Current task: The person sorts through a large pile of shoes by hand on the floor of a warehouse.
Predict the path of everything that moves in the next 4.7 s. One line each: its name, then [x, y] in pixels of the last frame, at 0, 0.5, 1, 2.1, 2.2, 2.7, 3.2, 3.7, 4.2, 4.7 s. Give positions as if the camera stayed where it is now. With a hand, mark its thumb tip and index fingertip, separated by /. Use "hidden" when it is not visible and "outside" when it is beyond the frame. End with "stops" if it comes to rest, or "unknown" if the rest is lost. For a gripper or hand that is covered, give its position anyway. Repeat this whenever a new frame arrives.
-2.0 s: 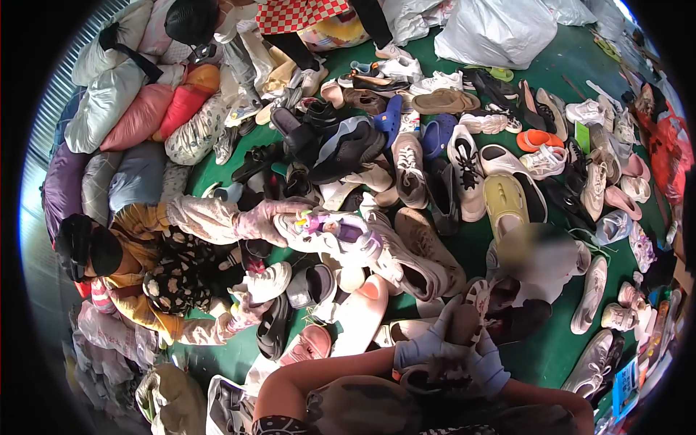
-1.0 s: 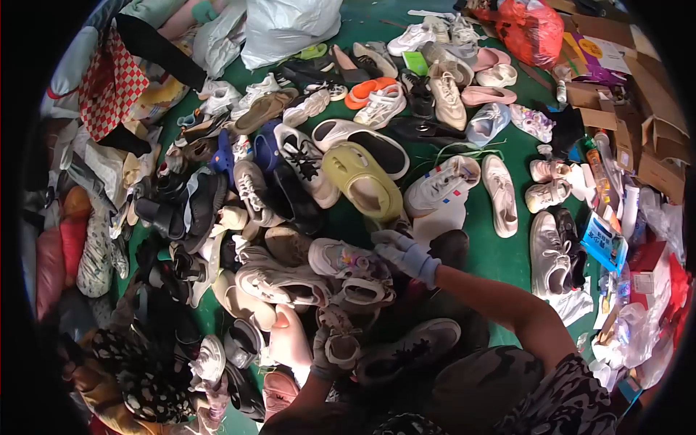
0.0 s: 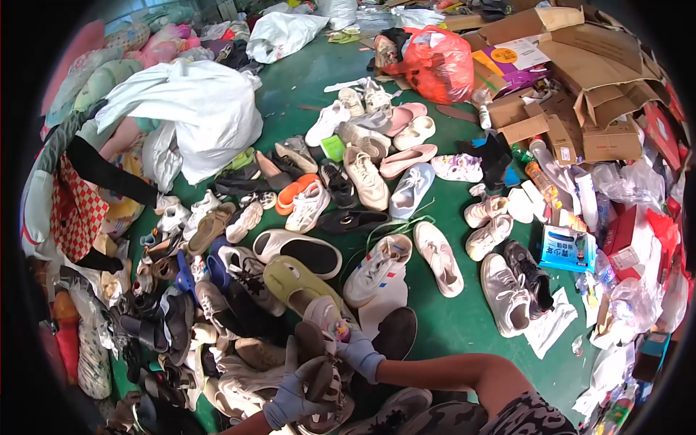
child's white sneaker with purple decorations: [328, 319] [448, 185] [455, 188] [334, 302] [333, 307] [320, 342] hidden hidden hidden hidden
child's white sneaker with purple decorations: [457, 166] [457, 166] [458, 163] [328, 331] [327, 335] [305, 332] [276, 327] [196, 307] [159, 321] [156, 325]
pair of small beige sandals: [319, 375] [408, 285] [405, 287] [330, 361] [330, 367] [309, 364] [305, 357] [212, 366] [178, 368] [174, 377]
left hand: [335, 406]/[325, 356] [397, 279]/[393, 276] [395, 284]/[391, 280] [315, 360]/[312, 344] [316, 363]/[325, 350] [312, 356]/[319, 341] [276, 315]/[272, 299] [174, 323]/[185, 297] [152, 329]/[160, 312] [138, 340]/[142, 319]
right hand: [327, 344]/[334, 331] [452, 202]/[458, 173] [462, 195]/[457, 175] [349, 350]/[347, 327] [350, 358]/[342, 332] [377, 318]/[375, 299] [316, 350]/[301, 319] [165, 348]/[163, 294] [132, 360]/[136, 317] [139, 367]/[143, 329]

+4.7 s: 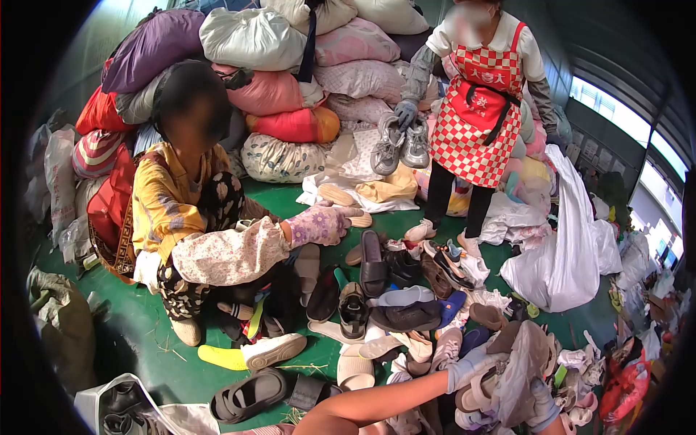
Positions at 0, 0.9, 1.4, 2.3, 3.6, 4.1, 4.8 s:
child's white sneaker with purple decorations: hidden hidden [502, 386] [585, 327] hidden hidden hidden
child's white sneaker with purple decorations: [524, 370] [514, 385] [546, 349] [616, 341] hidden hidden hidden
pair of small beige sandals: [482, 391] [471, 398] [510, 347] [615, 311] hidden hidden hidden
grey sneaker with dark pink laces: outside outside outside outside outside outside [478, 312]
left hand: [507, 355]/[510, 346] [492, 367]/[487, 365] [483, 332]/[486, 336] [467, 393]/[457, 376] [464, 391]/[458, 376] [466, 389]/[457, 376] [357, 338]/[345, 324]
right hand: [522, 381]/[521, 360] [522, 392]/[503, 371] [566, 352]/[548, 330] [622, 347]/[621, 334] [577, 255]/[584, 244] outside/[464, 423] [468, 295]/[467, 289]

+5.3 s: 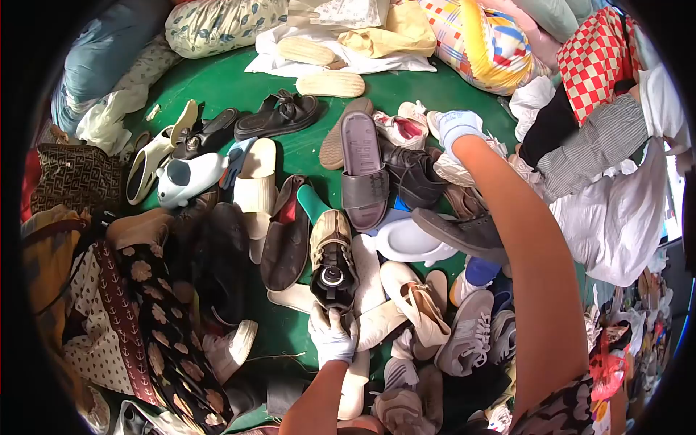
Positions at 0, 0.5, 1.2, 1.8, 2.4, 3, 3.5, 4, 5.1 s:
grey sneaker with dark pink laces: [462, 161] [456, 138] [537, 308] outside [518, 416] [514, 416] [505, 418] [502, 413] hidden
grey sneaker with dark pink laces: [400, 128] [400, 131] [459, 325] outside [495, 408] [479, 429] [472, 423] outside hidden
left hand: [348, 319]/[331, 305] [351, 318]/[334, 308] [349, 316]/[329, 306] [354, 330]/[336, 309] [384, 434]/[393, 424] outside [457, 415]/[459, 405] [458, 403]/[458, 398] [455, 406]/[455, 398]
right hand: [435, 124]/[445, 124] [417, 145]/[412, 138] [514, 353]/[517, 346] outside outside outside/[503, 430] outside outside/[496, 433] unknown

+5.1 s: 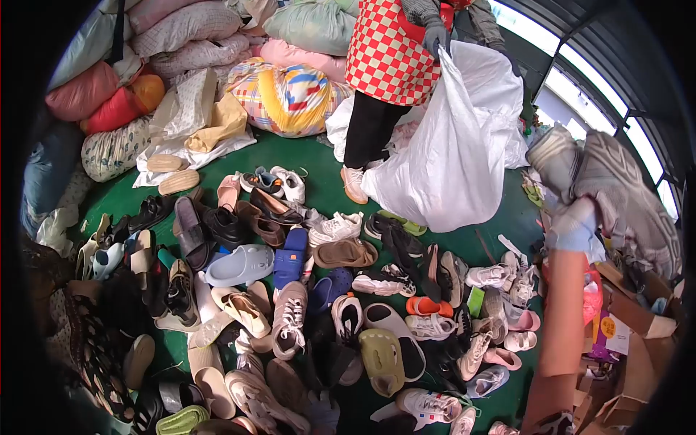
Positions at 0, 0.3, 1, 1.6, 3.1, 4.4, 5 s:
olive green cartoon slide: [382, 361] [382, 361] [382, 361] [382, 361] [382, 361] [382, 361] [408, 398]
white sneaker with black laces and orange tab: [347, 326] [347, 326] [349, 327] [350, 328] [381, 383] [373, 378] [373, 378]
left hand: [332, 400]/[326, 391] [330, 399]/[325, 392] [331, 399]/[327, 389] [325, 414]/[324, 411] [336, 403]/[332, 392] [336, 396]/[334, 389] [316, 406]/[316, 399]
right hand: [582, 175]/[581, 168] [470, 89]/[478, 88] [327, 306]/[325, 302] [326, 327]/[321, 314] [372, 343]/[370, 334] [425, 390]/[434, 373] [404, 419]/[432, 400]

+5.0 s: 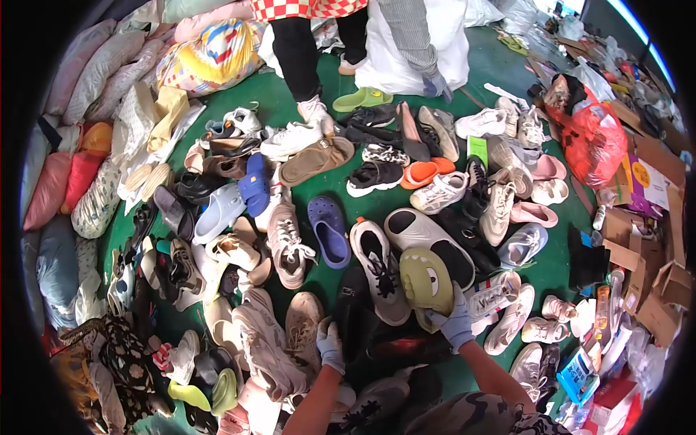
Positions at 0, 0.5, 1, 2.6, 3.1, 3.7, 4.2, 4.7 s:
olive green cartoon slide: [425, 285] [431, 286] [415, 289] [419, 217] stops
grey and black sneaker with cream sole: [438, 132] [438, 132] [438, 132] [226, 68] hidden hidden hidden hidden
chunky pale pink sneaker: [266, 348] [266, 348] [266, 348] [266, 348] [266, 348] [266, 348] [267, 353] [300, 323]
white slipper with black lining: [431, 241] [431, 241] [431, 241] [431, 241] [431, 241] [431, 241] [431, 241] [426, 262]
left hand: [333, 324]/[332, 316] [333, 322]/[332, 315] [337, 324]/[335, 316] [201, 100]/[191, 83] unknown
right hand: [430, 314]/[457, 282] [429, 314]/[456, 282] [440, 305]/[457, 280] [421, 282]/[429, 263] unknown

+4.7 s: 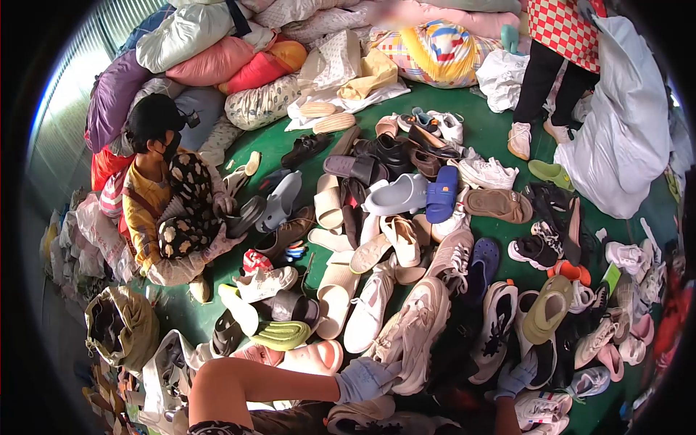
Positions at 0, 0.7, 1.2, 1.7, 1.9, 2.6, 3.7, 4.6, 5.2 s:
chunky pale pink sneaker: [415, 332] [472, 305] [496, 272] [482, 273] [485, 277] [489, 272] stops
white slipper with black lining: [537, 348] [548, 366] [551, 370] [545, 373] stops
black slip-on shoe: [455, 348] [455, 348] [455, 348] [455, 348] [455, 348] [478, 344] hidden hidden hidden
beige knit lace-up sneaker: [399, 341] [399, 341] [399, 341] [399, 341] [399, 341] [399, 341] hidden [492, 308] [559, 331]
left hand: [395, 381]/[396, 369] [439, 340]/[436, 327] [473, 296]/[467, 292] [465, 308]/[455, 302] [469, 311]/[463, 300] [375, 319]/[364, 301] unknown
right hand: [514, 362]/[533, 350] [521, 376]/[528, 370] [529, 382]/[537, 379] [462, 372]/[497, 350] [479, 356]/[489, 346] [476, 361]/[490, 346] unknown

